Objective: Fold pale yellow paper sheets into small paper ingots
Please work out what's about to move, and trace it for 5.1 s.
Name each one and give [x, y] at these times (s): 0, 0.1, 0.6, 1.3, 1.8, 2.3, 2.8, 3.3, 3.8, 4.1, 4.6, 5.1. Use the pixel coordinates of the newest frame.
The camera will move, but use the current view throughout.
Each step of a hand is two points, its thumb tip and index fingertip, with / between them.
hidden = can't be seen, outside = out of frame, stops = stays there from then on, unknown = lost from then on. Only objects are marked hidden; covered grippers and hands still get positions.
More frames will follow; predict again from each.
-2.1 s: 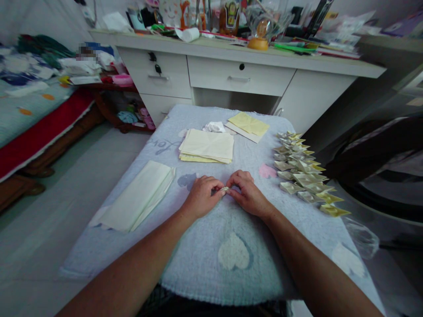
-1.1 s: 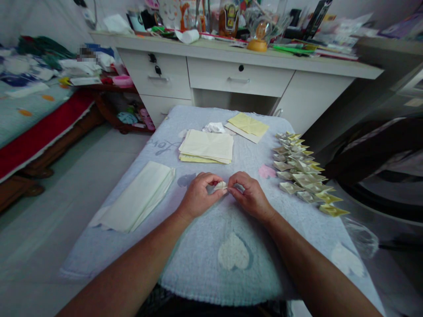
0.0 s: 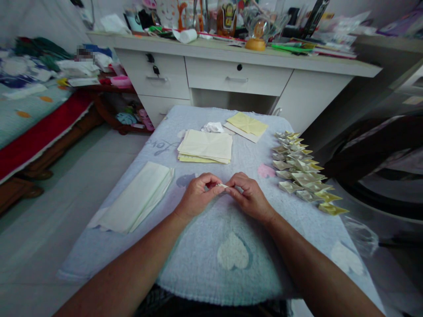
pale yellow folded paper ingot: [223, 186] [223, 186] [223, 186] [224, 187] [224, 186] [224, 187] [222, 186] [223, 182] [223, 181] [225, 182] [224, 181] [225, 177]
left hand: [223, 187]/[221, 189] [223, 186]/[221, 188] [227, 191]/[221, 189] [225, 191]/[215, 196] [226, 190]/[222, 194] [225, 190]/[218, 196] [223, 191]/[222, 190] [219, 189]/[223, 182] [223, 184]/[226, 181] [222, 182]/[224, 185] [215, 177]/[218, 178] [215, 171]/[213, 172]
right hand: [226, 189]/[226, 193] [223, 193]/[225, 191] [226, 188]/[227, 195] [224, 189]/[230, 199] [226, 187]/[230, 198] [225, 190]/[225, 196] [224, 189]/[221, 187] [225, 193]/[224, 180] [228, 183]/[223, 181] [228, 182]/[225, 183] [237, 180]/[235, 180] [234, 180]/[236, 173]

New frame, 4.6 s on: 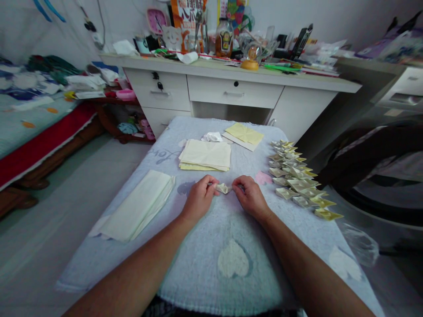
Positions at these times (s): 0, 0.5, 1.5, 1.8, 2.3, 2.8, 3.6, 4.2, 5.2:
left hand: [215, 185]/[218, 186] [215, 178]/[213, 180] [222, 190]/[221, 192] [225, 192]/[225, 193] [222, 190]/[221, 192] [225, 193]/[223, 181] [224, 195]/[223, 184] [221, 195]/[224, 187] [222, 188]/[224, 183]
right hand: [236, 187]/[234, 187] [233, 186]/[234, 180] [227, 193]/[227, 193] [227, 192]/[228, 196] [225, 195]/[225, 194] [230, 192]/[231, 186] [228, 195]/[231, 194] [226, 199]/[229, 196] [225, 195]/[226, 197]

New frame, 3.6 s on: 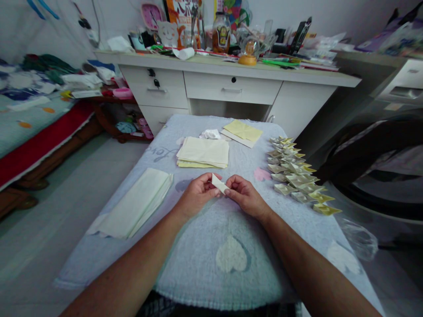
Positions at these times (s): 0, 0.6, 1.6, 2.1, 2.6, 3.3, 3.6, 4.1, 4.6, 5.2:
pale yellow folded paper ingot: [220, 184] [219, 186] [220, 184] [223, 190] [225, 192] [226, 188] [225, 188] [224, 189] stops
left hand: [222, 192]/[221, 181] [219, 192]/[222, 184] [220, 184]/[221, 180] [222, 189]/[217, 186] [223, 191]/[221, 190] [226, 192]/[224, 189] [226, 194]/[221, 192] [224, 194]/[218, 192] [226, 192]/[225, 189] [224, 192]/[224, 193]
right hand: [225, 191]/[228, 190] [224, 195]/[226, 193] [223, 192]/[224, 193] [227, 185]/[226, 188] [224, 189]/[226, 192] [227, 188]/[228, 191] [227, 192]/[228, 193] [226, 189]/[225, 191] [228, 188]/[228, 192] [228, 189]/[224, 180]

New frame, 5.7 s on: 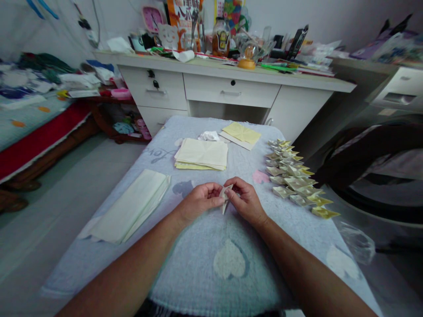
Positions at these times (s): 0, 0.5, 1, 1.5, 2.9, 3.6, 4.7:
pale yellow folded paper ingot: [225, 196] [224, 198] [221, 193] [221, 194] [220, 191] [215, 182] [298, 156]
left hand: [225, 200]/[226, 195] [227, 201]/[225, 197] [221, 196]/[221, 193] [222, 198]/[222, 193] [219, 194]/[217, 187] [218, 187]/[216, 180] [217, 191]/[216, 182]
right hand: [226, 190]/[224, 190] [227, 190]/[224, 192] [224, 193]/[224, 187] [221, 195]/[222, 190] [226, 193]/[230, 188] [228, 194]/[224, 194] [307, 166]/[304, 164]

